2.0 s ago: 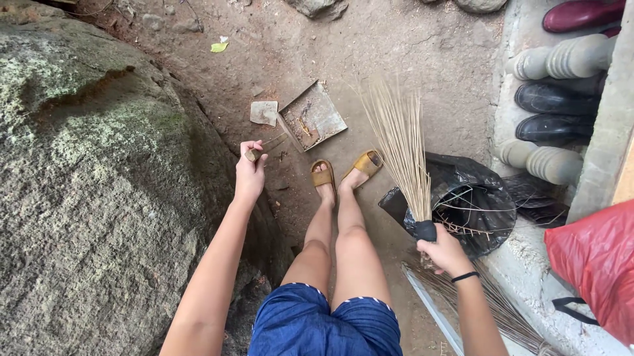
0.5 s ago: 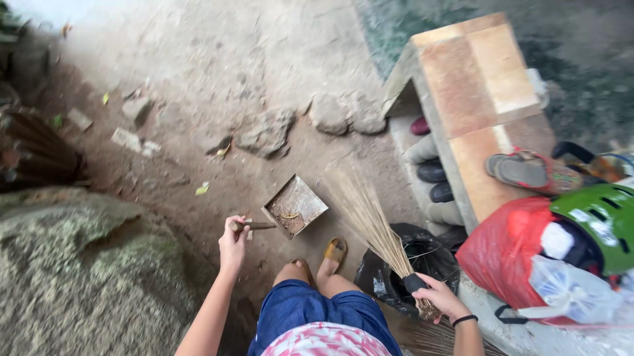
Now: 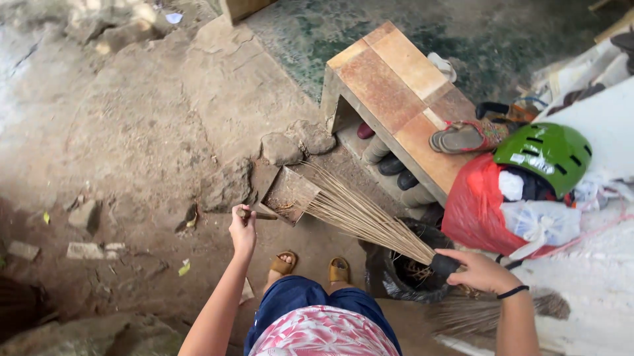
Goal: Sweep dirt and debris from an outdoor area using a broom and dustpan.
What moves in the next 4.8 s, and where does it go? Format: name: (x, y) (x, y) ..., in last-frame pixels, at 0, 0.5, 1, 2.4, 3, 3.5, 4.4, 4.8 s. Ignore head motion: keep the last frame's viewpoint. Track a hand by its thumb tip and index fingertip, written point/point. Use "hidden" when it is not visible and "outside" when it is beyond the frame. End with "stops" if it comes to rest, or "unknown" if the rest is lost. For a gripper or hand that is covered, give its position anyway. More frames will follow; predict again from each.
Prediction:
stick broom with black binding: (386, 229) (382, 270) (403, 342) outside outside outside outside outside
metal dustpan with long wooden handle: (288, 197) (285, 176) (309, 198) (475, 310) (459, 283) (462, 264) (433, 262) (428, 278)
left hand: (252, 213)/(246, 210) (206, 182)/(201, 178) (248, 181)/(246, 174) (481, 269)/(479, 257) (445, 272)/(454, 257) (503, 336)/(518, 337) (502, 302)/(520, 299) (482, 274)/(499, 257)
right hand: (452, 282)/(436, 253) (410, 340)/(416, 314) outside outside outside outside outside outside

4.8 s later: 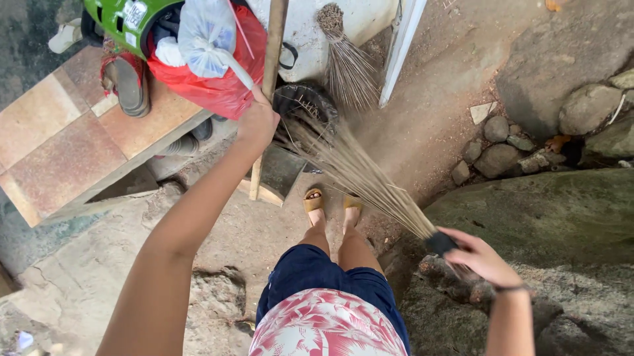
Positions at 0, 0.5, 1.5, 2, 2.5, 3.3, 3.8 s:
stick broom with black binding: (376, 188) (372, 166) (514, 193) (366, 220) (250, 271) (177, 336) (222, 332)
metal dustpan with long wooden handle: (274, 173) (279, 192) (291, 192) (259, 265) (233, 354) outside (335, 280)
left hand: (274, 113)/(255, 90) (255, 152)/(222, 138) (264, 197)/(245, 200) (230, 309)/(215, 320) outside (306, 330)/(309, 332) (343, 245)/(348, 245)
right hand: (445, 254)/(436, 232) (423, 212)/(420, 188) (523, 233)/(514, 219) (373, 211)/(366, 220) (260, 262)/(270, 270) (160, 326)/(180, 316) (203, 332)/(217, 317)

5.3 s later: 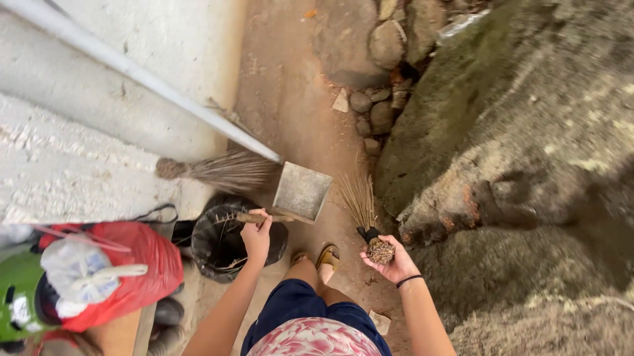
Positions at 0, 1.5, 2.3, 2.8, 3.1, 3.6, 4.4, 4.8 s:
stick broom with black binding: (365, 218) outside outside outside outside outside outside outside
metal dustpan with long wooden handle: (300, 194) outside outside outside outside outside outside outside
left hand: (271, 217)/(266, 218) outside outside outside outside outside outside outside
right hand: (382, 236)/(370, 242) outside outside outside outside outside outside outside

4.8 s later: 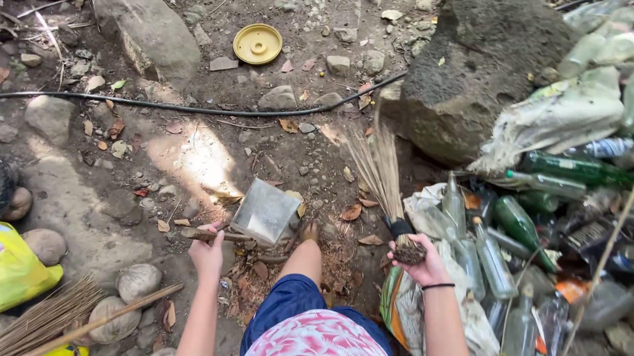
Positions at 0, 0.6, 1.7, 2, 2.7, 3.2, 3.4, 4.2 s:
stick broom with black binding: (386, 193) (391, 56) outside outside outside outside outside outside
metal dustpan with long wooden handle: (263, 214) (285, 65) outside outside outside outside outside outside
left hand: (222, 232)/(216, 232) (256, 72)/(252, 68) outside outside outside outside outside outside
right hand: (413, 235)/(396, 238) (411, 88)/(397, 93) outside outside outside outside outside outside

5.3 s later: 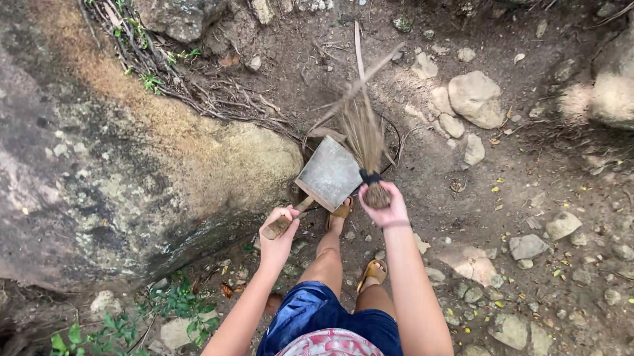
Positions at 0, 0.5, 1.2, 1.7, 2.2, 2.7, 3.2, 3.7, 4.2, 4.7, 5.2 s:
stick broom with black binding: (368, 153) (349, 108) (366, 99) (354, 58) (408, 145) (368, 96) (467, 260) (473, 237) (393, 215) (360, 235) (346, 248)
metal dustpan with long wooden handle: (329, 175) (330, 162) (327, 128) (320, 124) (339, 124) (354, 144) (370, 158) (392, 167) (389, 157) (370, 144) (375, 174)
long thin curved twig: (359, 85) (505, 258) stops
left hand: (297, 221)/(291, 223) (291, 200)/(283, 199) (289, 170)/(280, 169) (290, 164)/(281, 162) (290, 164)/(280, 162) (298, 176)/(290, 172) (310, 180)/(305, 175) (326, 190)/(323, 186) (305, 170)/(297, 168) (287, 178)/(280, 182) (299, 193)/(293, 193)
right hand: (382, 182)/(372, 181) (364, 136)/(353, 140) (369, 114)/(355, 116) (354, 59)/(341, 59) (429, 191)/(414, 190) (382, 140)/(368, 141) (464, 268)/(451, 260) (473, 268)/(459, 255) (398, 247)/(386, 243) (365, 268)/(358, 269) (346, 281)/(342, 280)

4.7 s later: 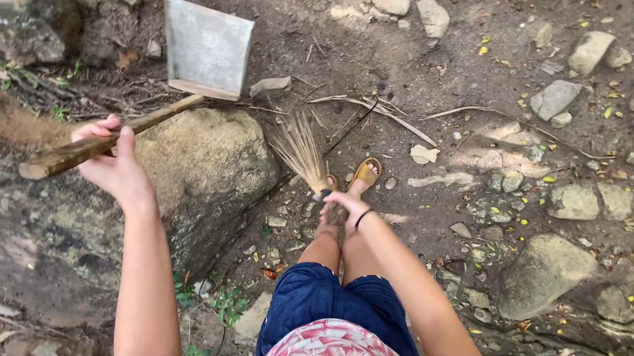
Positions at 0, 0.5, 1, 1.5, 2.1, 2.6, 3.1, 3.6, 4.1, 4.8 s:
stick broom with black binding: (309, 166) (307, 186) (327, 168) (446, 129) (442, 187) (456, 215) (404, 149) (361, 129) (380, 134) (418, 159)
metal dustpan with long wooden handle: (206, 53) (240, 86) (262, 81) (297, 78) (364, 29) (390, 10) (427, 15) outside outside (461, 110)
long dry palm leaf strip: (381, 111) (381, 111) (381, 111) (381, 111) (381, 111) (399, 117) (384, 112) (398, 110) (547, 219) (505, 252)
left hand: (129, 131)/(106, 137) (162, 143)/(141, 144) (183, 139)/(163, 139) (205, 131)/(187, 128) (240, 59)/(223, 48) (270, 29)/(256, 21) (307, 1)/outside outside outside (399, 59)/(402, 51)
right hand: (327, 197)/(324, 201) (318, 218)/(317, 219) (332, 203)/(331, 202) (452, 200)/(436, 191) (421, 217)/(410, 211) (456, 229)/(445, 222) (397, 180)/(392, 179) (358, 169)/(351, 172) (353, 167)/(345, 163) (391, 185)/(384, 175)

